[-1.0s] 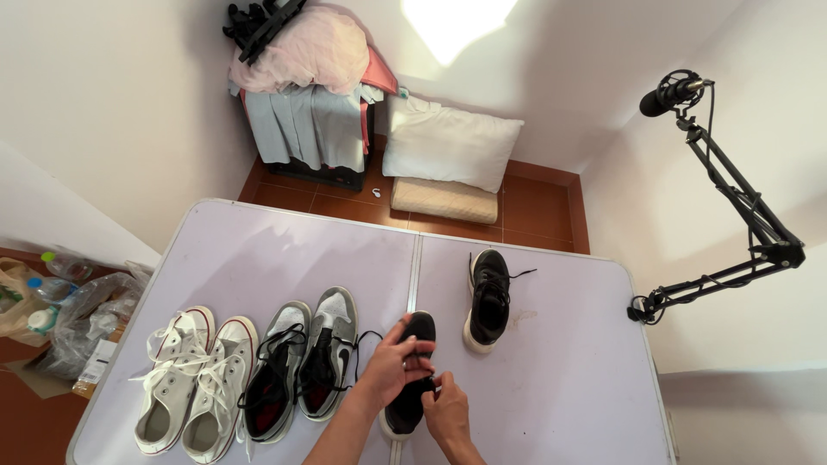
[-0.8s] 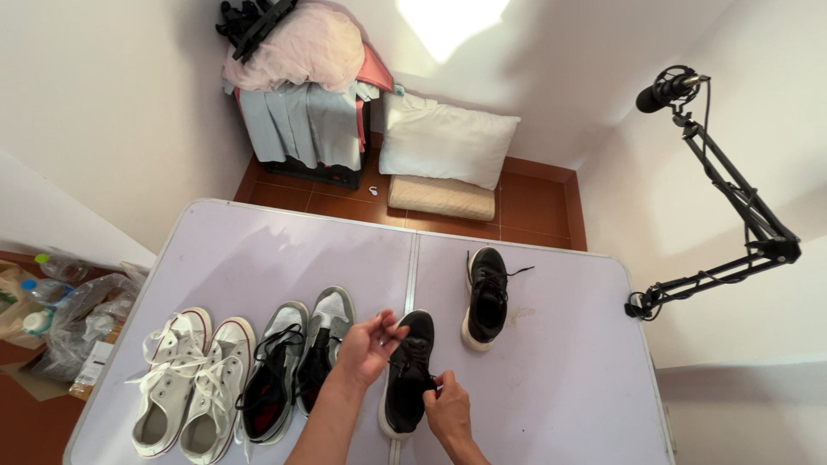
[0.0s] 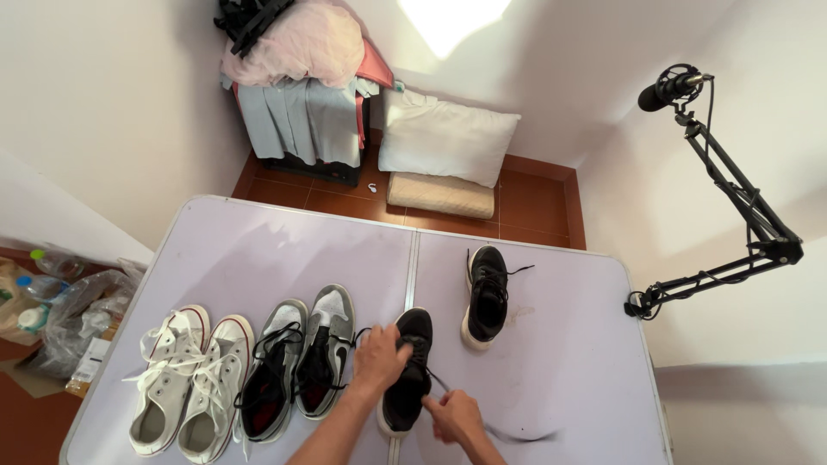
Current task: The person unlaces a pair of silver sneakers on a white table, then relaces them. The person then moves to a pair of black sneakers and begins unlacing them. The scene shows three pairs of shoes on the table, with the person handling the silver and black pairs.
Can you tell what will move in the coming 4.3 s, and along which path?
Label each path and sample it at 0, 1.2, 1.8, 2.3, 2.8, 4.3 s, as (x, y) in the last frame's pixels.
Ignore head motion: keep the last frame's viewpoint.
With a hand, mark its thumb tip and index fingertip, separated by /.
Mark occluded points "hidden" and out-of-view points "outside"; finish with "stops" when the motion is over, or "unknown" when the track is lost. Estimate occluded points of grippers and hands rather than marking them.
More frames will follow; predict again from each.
black shoelace: (437, 381) (414, 364) (414, 363) (411, 365) (411, 366) (421, 367)
left hand: (411, 347)/(398, 339) (399, 380)/(396, 358) (388, 377)/(395, 359) (387, 377)/(392, 359) (393, 375)/(397, 361) (403, 380)/(410, 385)
right hand: (427, 400)/(434, 411) (408, 376)/(409, 368) (422, 364)/(425, 364) (426, 360)/(425, 355) (411, 373)/(416, 367) (436, 368)/(432, 366)

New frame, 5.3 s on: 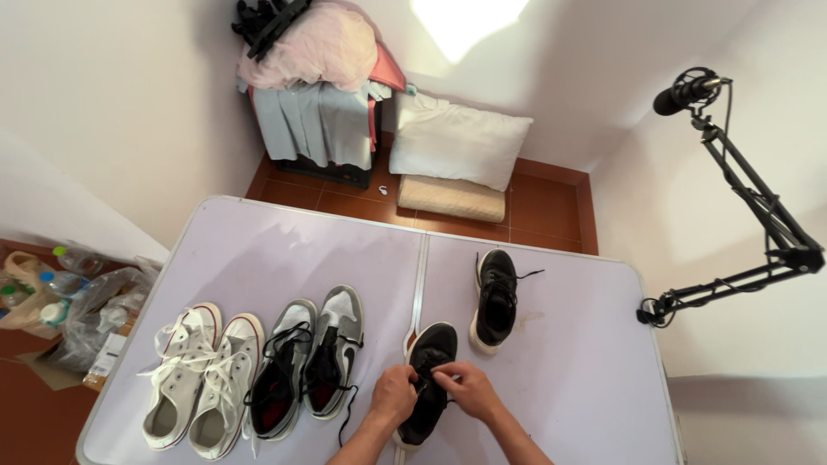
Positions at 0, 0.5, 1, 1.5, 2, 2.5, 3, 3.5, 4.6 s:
black shoelace: (429, 371) (446, 366) (443, 364) (431, 373) (435, 369) (430, 369) (450, 374) (447, 359) (436, 356)
left hand: (408, 382)/(414, 379) (402, 382)/(409, 377) (400, 381)/(407, 378) (410, 380)/(408, 379) (419, 382)/(414, 379) (419, 397)/(416, 383) (407, 387)/(409, 378) (396, 384)/(397, 376) (404, 388)/(406, 376)
right hand: (438, 380)/(439, 374) (475, 352)/(468, 358) (462, 341)/(465, 331) (438, 378)/(439, 371) (449, 366)/(442, 353) (436, 381)/(442, 370) (480, 335)/(482, 338) (487, 338)/(484, 337) (437, 362)/(438, 339)

